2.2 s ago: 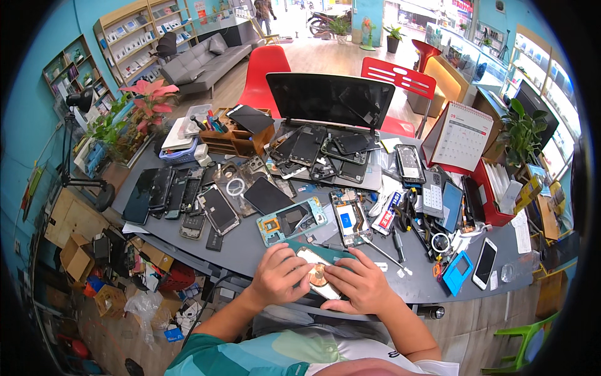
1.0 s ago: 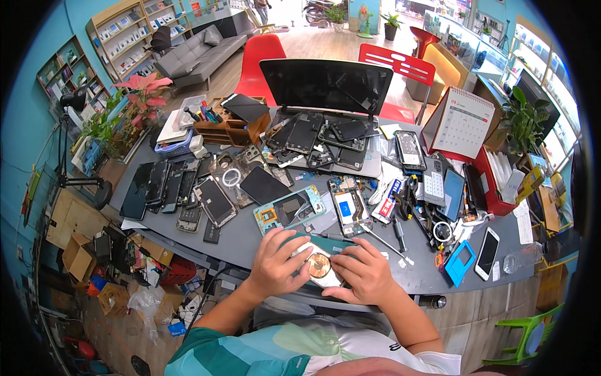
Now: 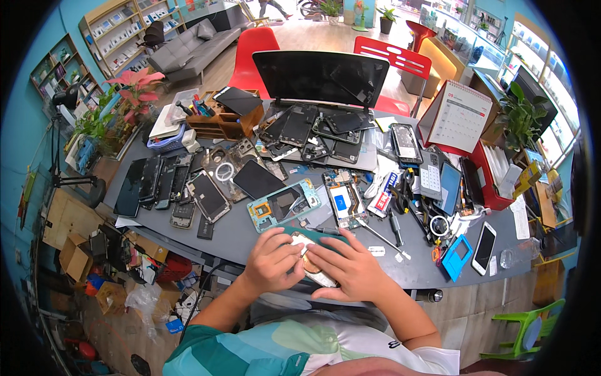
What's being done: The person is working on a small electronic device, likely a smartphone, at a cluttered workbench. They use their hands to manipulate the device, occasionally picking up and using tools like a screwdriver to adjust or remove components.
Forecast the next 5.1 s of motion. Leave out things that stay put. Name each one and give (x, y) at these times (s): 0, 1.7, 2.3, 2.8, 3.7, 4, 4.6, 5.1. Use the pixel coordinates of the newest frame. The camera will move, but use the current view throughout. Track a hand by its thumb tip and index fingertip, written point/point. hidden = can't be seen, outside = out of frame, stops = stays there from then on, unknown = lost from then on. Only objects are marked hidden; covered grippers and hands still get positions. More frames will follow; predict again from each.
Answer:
left hand: (297, 259)/(300, 254) (304, 249)/(301, 243) (305, 249)/(302, 243) (303, 258)/(308, 246) (299, 259)/(298, 256) (298, 260)/(304, 249) (296, 257)/(300, 249) (303, 258)/(301, 253)
right hand: (310, 296)/(315, 255) (313, 293)/(315, 255) (314, 292)/(316, 255) (314, 291)/(315, 255) (312, 292)/(317, 256) (311, 292)/(315, 253) (311, 291)/(315, 253) (319, 286)/(330, 260)

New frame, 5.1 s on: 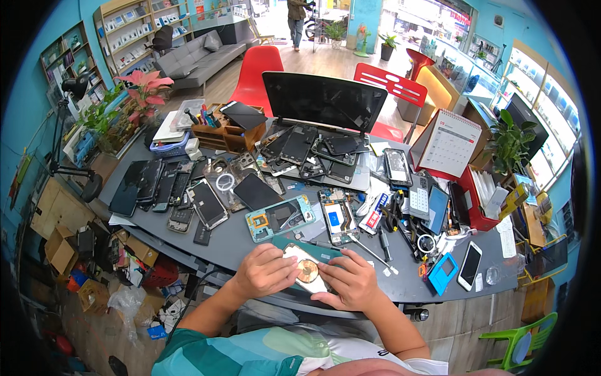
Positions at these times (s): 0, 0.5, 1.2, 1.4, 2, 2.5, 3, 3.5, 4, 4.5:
left hand: (296, 270)/(294, 264) (298, 275)/(302, 262) (297, 259)/(294, 246) (297, 256)/(292, 242) (287, 255)/(286, 242) (293, 273)/(296, 255) (290, 275)/(290, 264) (291, 276)/(289, 266) (289, 274)/(289, 264) (297, 279)/(301, 267)

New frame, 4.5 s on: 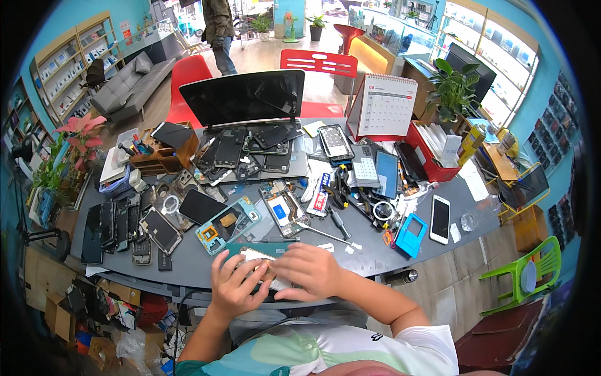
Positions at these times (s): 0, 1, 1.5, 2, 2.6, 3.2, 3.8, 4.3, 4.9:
left hand: (263, 281)/(262, 268) (260, 289)/(261, 276) (259, 287)/(260, 274) (261, 287)/(261, 273) (260, 287)/(262, 274) (256, 287)/(258, 274) (260, 289)/(262, 276) (260, 287)/(260, 274) (255, 276)/(253, 260)
right hand: (275, 293)/(277, 265) (391, 36)/(391, 38) (388, 36)/(386, 43) (386, 39)/(386, 42) (446, 25)/(450, 31) (508, 42)/(510, 52) (507, 23)/(502, 30) (300, 272)/(294, 240) (266, 284)/(264, 265)

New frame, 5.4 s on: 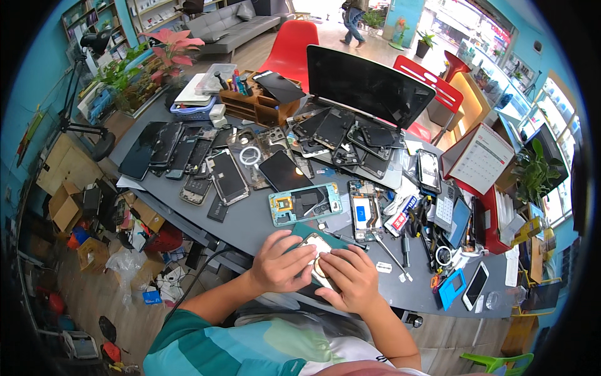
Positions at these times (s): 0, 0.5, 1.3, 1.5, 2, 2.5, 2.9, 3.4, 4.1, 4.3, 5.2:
right hand: (311, 291)/(322, 265) (312, 289)/(325, 263) (310, 287)/(324, 262) (311, 287)/(324, 260) (529, 137)/(534, 123) (551, 153)/(552, 153) (555, 159)/(557, 157) (508, 101)/(510, 109) (564, 157)/(564, 159) (551, 143)/(551, 145) (514, 111)/(516, 94)

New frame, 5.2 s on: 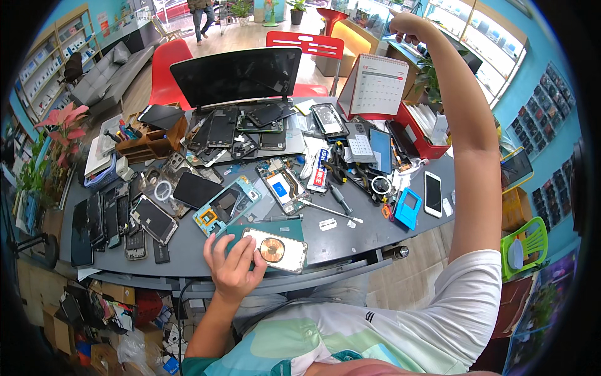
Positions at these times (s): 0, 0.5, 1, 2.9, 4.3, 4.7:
right hand: (401, 31)/(398, 15) (413, 37)/(412, 20) (410, 35)/(410, 18) (281, 256)/(274, 236) (281, 261)/(276, 237) (281, 261)/(276, 237)

